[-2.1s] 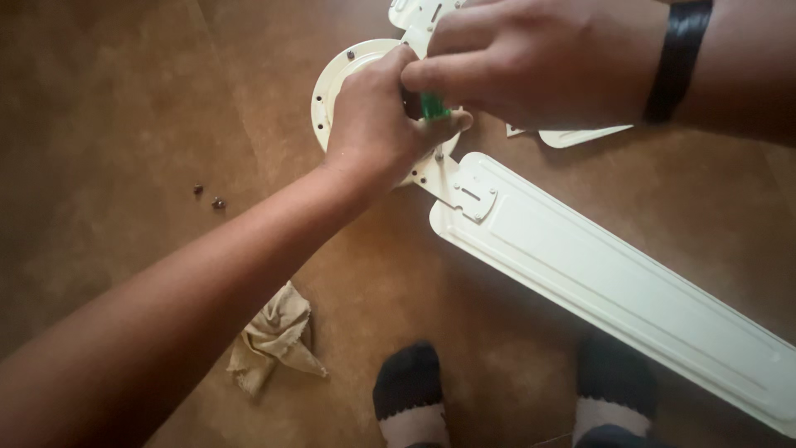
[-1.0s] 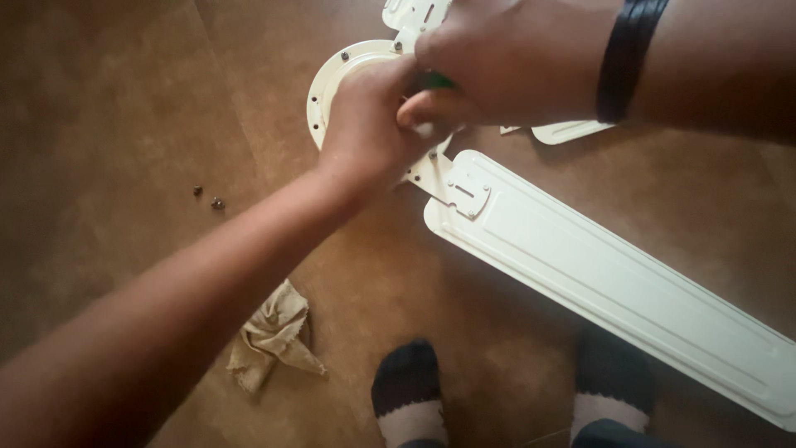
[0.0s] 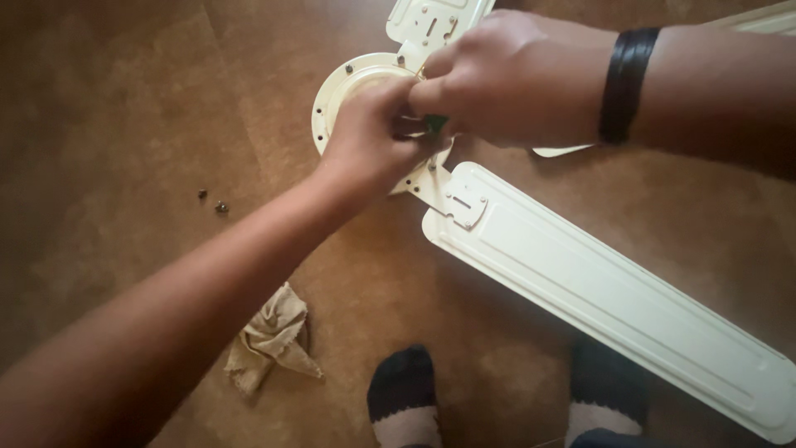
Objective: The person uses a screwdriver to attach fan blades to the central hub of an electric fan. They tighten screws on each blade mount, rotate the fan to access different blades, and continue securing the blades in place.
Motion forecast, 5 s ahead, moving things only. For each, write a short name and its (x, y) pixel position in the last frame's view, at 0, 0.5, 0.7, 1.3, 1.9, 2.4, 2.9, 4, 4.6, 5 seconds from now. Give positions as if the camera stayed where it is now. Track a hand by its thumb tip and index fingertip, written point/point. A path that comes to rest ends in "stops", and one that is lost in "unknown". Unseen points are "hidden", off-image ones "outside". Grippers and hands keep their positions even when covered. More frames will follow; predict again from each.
green-handled screwdriver: (434, 123) (426, 121) (430, 108) (433, 112) (434, 143) (418, 130) (422, 119) (436, 113) (440, 117) (450, 108)
left hand: (450, 135)/(433, 108) (450, 137)/(438, 100) (454, 132)/(446, 100) (456, 134)/(444, 115) (449, 164)/(438, 135) (447, 160)/(437, 129) (455, 141)/(427, 122) (459, 134)/(442, 104) (464, 128)/(430, 100) (463, 131)/(444, 99)
right hand: (464, 125)/(444, 110) (437, 138)/(429, 104) (435, 142)/(450, 101) (422, 109)/(420, 103) (446, 129)/(436, 122) (456, 155)/(443, 117) (446, 132)/(451, 107) (458, 126)/(449, 98) (470, 126)/(435, 91) (449, 136)/(434, 98)

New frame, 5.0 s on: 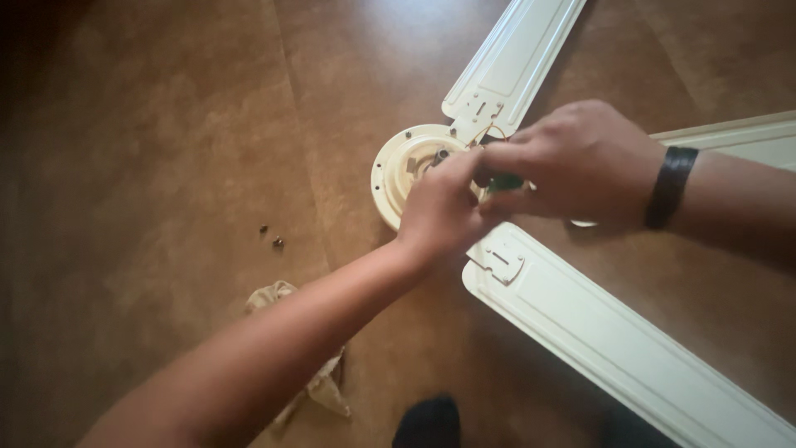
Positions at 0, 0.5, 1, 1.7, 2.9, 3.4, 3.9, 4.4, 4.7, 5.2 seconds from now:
green-handled screwdriver: (502, 183) (493, 181) (496, 174) (493, 187) (492, 200) (497, 199) (503, 187) (503, 190) (492, 202) (503, 196)
cream ceiling fan with two blades: (430, 183) (430, 183) (430, 183) (441, 177) (433, 168) (431, 181) (441, 207) stops
left hand: (510, 202)/(494, 173) (511, 193)/(486, 175) (504, 184)/(491, 167) (469, 285)/(471, 193) (451, 214)/(469, 167) (463, 219)/(455, 182) (514, 217)/(495, 186) (508, 197)/(484, 182) (506, 194)/(483, 177) (512, 196)/(504, 170)
right hand: (499, 206)/(489, 173) (511, 200)/(483, 172) (523, 183)/(483, 148) (536, 195)/(482, 170) (507, 216)/(477, 180) (507, 215)/(509, 193) (502, 214)/(520, 184) (489, 207)/(526, 198) (513, 203)/(503, 199) (541, 189)/(494, 186)

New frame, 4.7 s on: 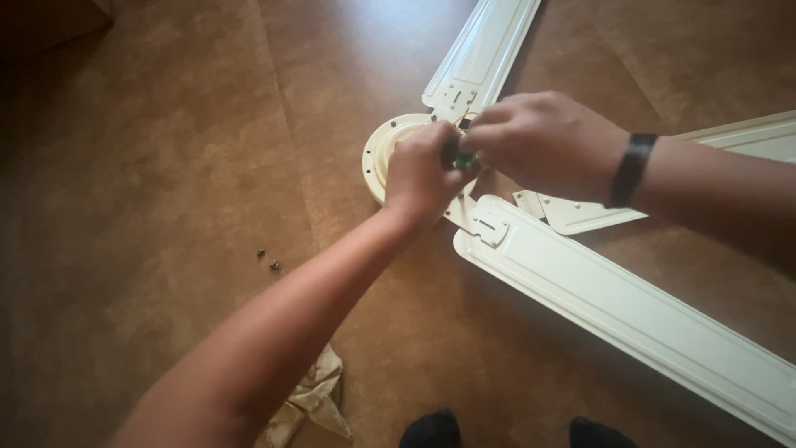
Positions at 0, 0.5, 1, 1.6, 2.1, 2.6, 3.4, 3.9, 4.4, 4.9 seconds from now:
green-handled screwdriver: (463, 158) (474, 156) (474, 154) (469, 145) (461, 144) (469, 143) (464, 143) (487, 150) (480, 162) (464, 159)
left hand: (479, 165)/(457, 150) (484, 164)/(475, 140) (483, 161)/(473, 141) (484, 164)/(471, 136) (478, 160)/(467, 137) (475, 162)/(473, 137) (477, 167)/(471, 144) (492, 169)/(480, 109) (493, 172)/(487, 144) (470, 178)/(465, 152)
right hand: (482, 157)/(472, 153) (506, 146)/(465, 147) (496, 142)/(465, 139) (476, 159)/(469, 138) (469, 162)/(476, 137) (466, 159)/(487, 139) (461, 159)/(488, 139) (496, 157)/(473, 142) (492, 166)/(477, 154) (460, 179)/(489, 168)

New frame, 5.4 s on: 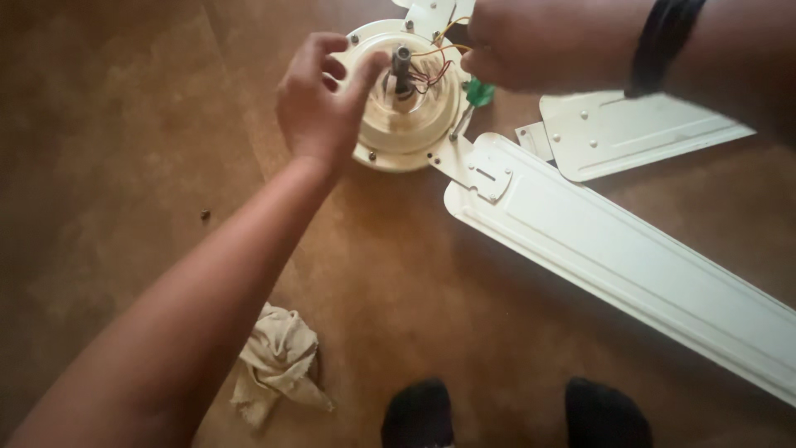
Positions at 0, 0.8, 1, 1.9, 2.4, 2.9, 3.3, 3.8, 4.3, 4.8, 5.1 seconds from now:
green-handled screwdriver: (478, 92) (492, 83) (476, 91) (499, 109) (481, 107) (480, 110) (474, 119) (458, 125) (470, 121) (490, 112) (464, 129)
left hand: (386, 60)/(345, 50) (379, 90)/(332, 63) (384, 88)/(337, 59) (391, 96)/(334, 75) (391, 96)/(337, 77) (398, 100)/(317, 74) (393, 101)/(312, 58) (383, 103)/(331, 63) (384, 104)/(320, 58) (386, 99)/(322, 57) (387, 96)/(328, 55)
right hand: (458, 73)/(459, 54) (507, 83)/(475, 81) (507, 68)/(458, 65) (529, 97)/(522, 97) (495, 106)/(493, 92) (516, 108)/(532, 96) (503, 114)/(528, 104) (497, 109)/(513, 115) (509, 98)/(506, 110) (516, 112)/(505, 95) (513, 109)/(528, 103)

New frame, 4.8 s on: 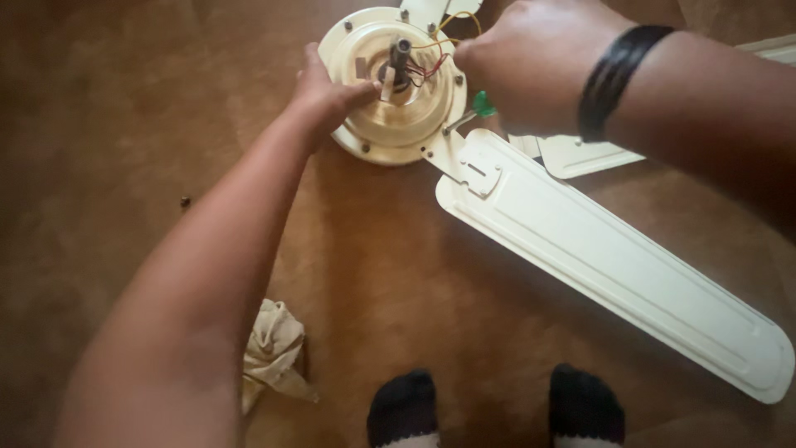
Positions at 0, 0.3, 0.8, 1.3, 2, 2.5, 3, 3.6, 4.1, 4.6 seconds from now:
green-handled screwdriver: (483, 106) (458, 121) (459, 124) (456, 125) (487, 78) (481, 85) (470, 106) (495, 65) (497, 64) (493, 101)
left hand: (376, 91)/(310, 47) (377, 87)/(316, 45) (378, 91)/(308, 43) (380, 92)/(313, 41) (381, 82)/(313, 39) (376, 86)/(311, 37) (385, 77)/(349, 27) (486, 94)/(471, 76) (469, 97)/(465, 84) (412, 44)/(404, 57)
right hand: (508, 106)/(497, 89) (505, 103)/(519, 97) (515, 110)/(529, 115) (501, 113)/(514, 115) (492, 95)/(473, 59) (510, 94)/(537, 58) (441, 65)/(509, 63) (509, 67)/(490, 34) (535, 49)/(553, 28) (514, 106)/(505, 92)

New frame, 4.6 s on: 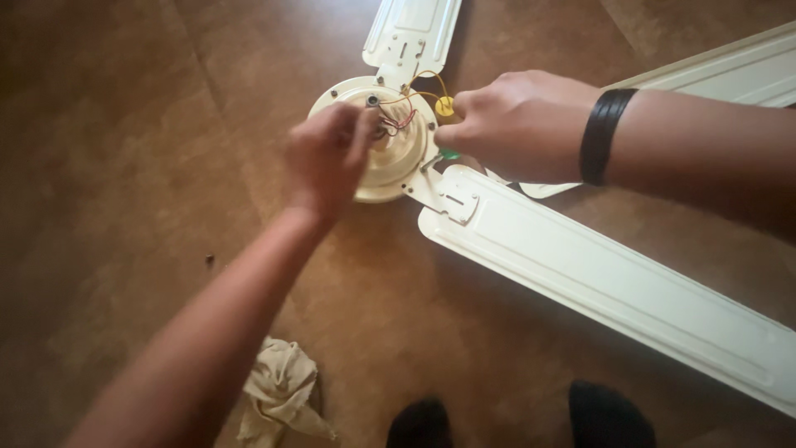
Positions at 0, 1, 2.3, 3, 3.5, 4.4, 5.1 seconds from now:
green-handled screwdriver: (448, 153) (431, 158) (465, 150) (478, 156) (441, 127) (289, 233) (287, 240)
small dark screw: (209, 260) (209, 260) (209, 260) (209, 260) (209, 260) (183, 268) hidden
left hand: (375, 112)/(371, 122) (317, 99)/(318, 132) (312, 95)/(319, 121) (190, 166)/(197, 179) (143, 239)/(139, 240) (191, 274)/(189, 245) (182, 259)/(182, 258)
right hand: (466, 157)/(459, 144) (480, 137)/(490, 135) (475, 151)/(474, 149) (493, 160)/(500, 161) (457, 131)/(447, 102) (281, 249)/(290, 249) (283, 256)/(292, 254)

